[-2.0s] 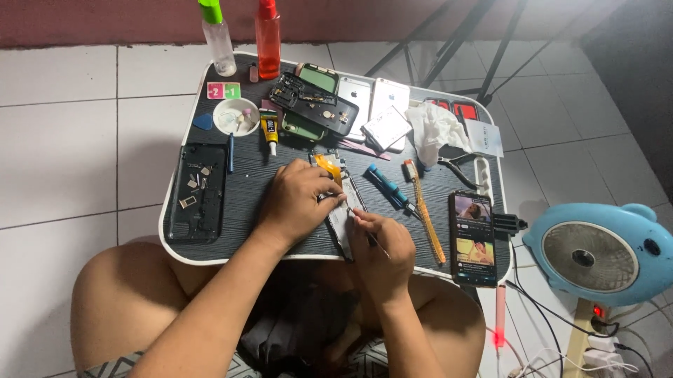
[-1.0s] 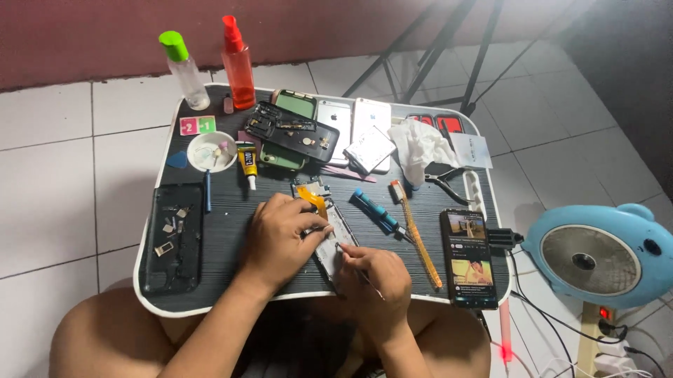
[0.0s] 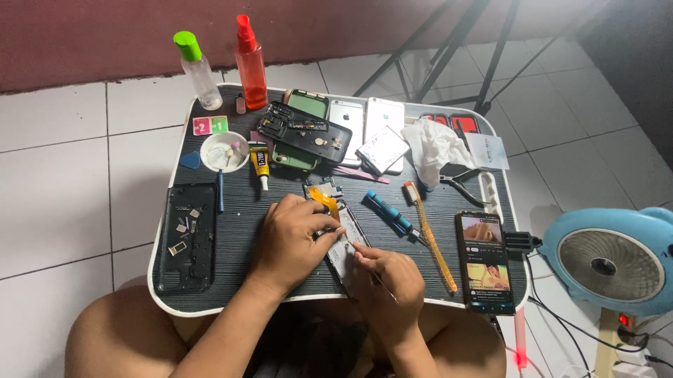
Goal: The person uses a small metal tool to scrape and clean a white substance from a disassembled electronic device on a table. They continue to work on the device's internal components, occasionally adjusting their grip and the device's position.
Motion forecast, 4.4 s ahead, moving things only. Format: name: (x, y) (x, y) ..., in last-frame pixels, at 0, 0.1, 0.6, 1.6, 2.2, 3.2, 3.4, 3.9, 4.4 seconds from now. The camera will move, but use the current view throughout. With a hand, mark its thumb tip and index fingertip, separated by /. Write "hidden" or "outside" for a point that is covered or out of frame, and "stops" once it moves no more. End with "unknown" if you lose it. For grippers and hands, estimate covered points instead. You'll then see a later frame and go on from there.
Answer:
right hand: (356, 257)/(362, 267) (356, 258)/(362, 267) (355, 258)/(363, 269) (354, 257)/(362, 270) (352, 255)/(359, 265) (349, 258)/(346, 257) (348, 258)/(345, 256) (353, 256)/(350, 255) (355, 255)/(352, 254)

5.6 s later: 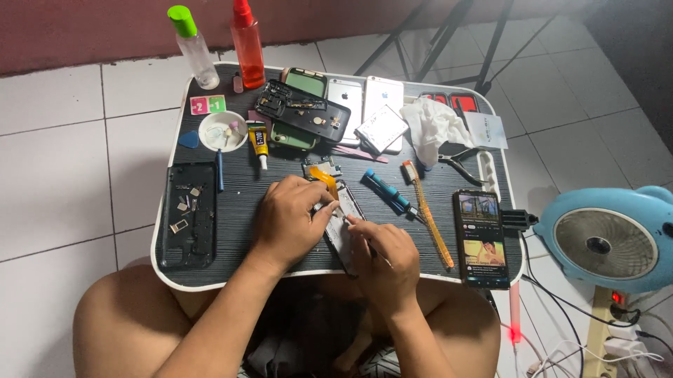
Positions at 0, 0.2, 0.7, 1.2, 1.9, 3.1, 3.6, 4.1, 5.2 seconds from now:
thin metal scraping tool: (367, 239) (368, 240) (366, 238) (365, 221) (372, 226) stops
left hand: (332, 205)/(331, 203) (332, 205)/(330, 201) (331, 207)/(325, 208) (325, 209)/(321, 209) (329, 209)/(323, 209) (325, 213)/(320, 213) (322, 212)/(319, 212) (320, 213)/(320, 210) (317, 215)/(318, 208)

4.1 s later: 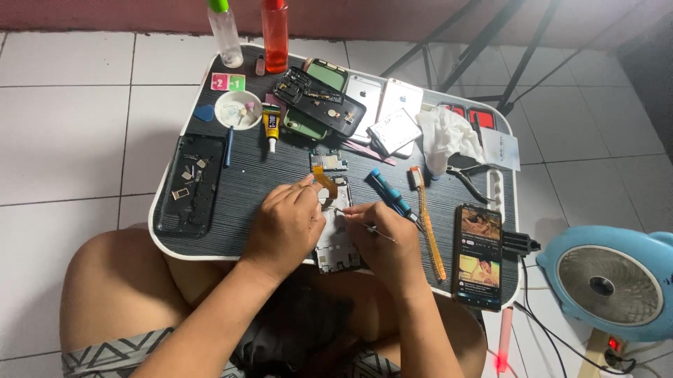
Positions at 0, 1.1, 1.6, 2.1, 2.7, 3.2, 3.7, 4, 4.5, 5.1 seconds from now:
thin metal scraping tool: (367, 226) (365, 226) (364, 227) (365, 225) (364, 223) (367, 226) (369, 223) (368, 223) (359, 212) (368, 226)
left hand: (318, 202)/(318, 200) (315, 204)/(317, 197) (314, 207)/(316, 200) (314, 207)/(317, 199) (316, 207)/(318, 197) (316, 208)/(319, 198) (316, 208)/(314, 202) (315, 218)/(321, 205) (327, 214)/(325, 209) (332, 213)/(325, 212)
right hand: (350, 220)/(352, 220) (347, 219)/(354, 225) (345, 220)/(351, 224) (347, 221)/(349, 223) (348, 219)/(350, 221) (349, 219)/(354, 222) (351, 219)/(353, 222) (349, 217)/(349, 214) (349, 206)/(341, 201) (355, 219)/(354, 217)

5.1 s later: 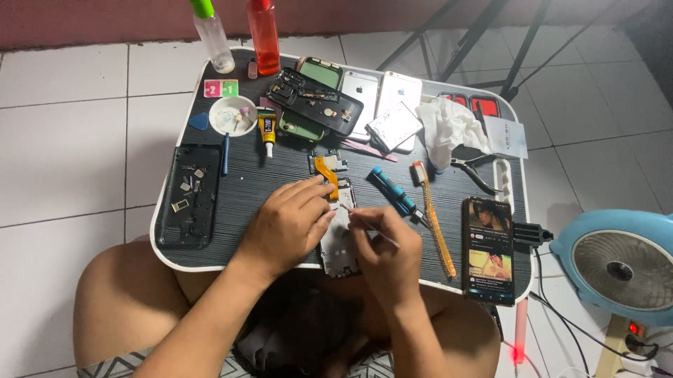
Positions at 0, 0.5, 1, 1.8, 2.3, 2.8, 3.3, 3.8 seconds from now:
thin metal scraping tool: (369, 225) (362, 238) (362, 237) (357, 239) (367, 218) (377, 197) (383, 195) (383, 195)
left hand: (333, 213)/(325, 212) (332, 211)/(321, 216) (329, 210)/(320, 216) (323, 209)/(320, 212) (319, 202)/(317, 208) (327, 209)/(362, 223) (364, 228)/(397, 248) (383, 264)/(391, 234)
right hand: (355, 218)/(354, 216) (347, 223)/(350, 231) (347, 222)/(349, 231) (341, 226)/(344, 233) (379, 219)/(383, 223) (392, 219)/(392, 209) (380, 250)/(381, 245) (390, 254)/(381, 255)

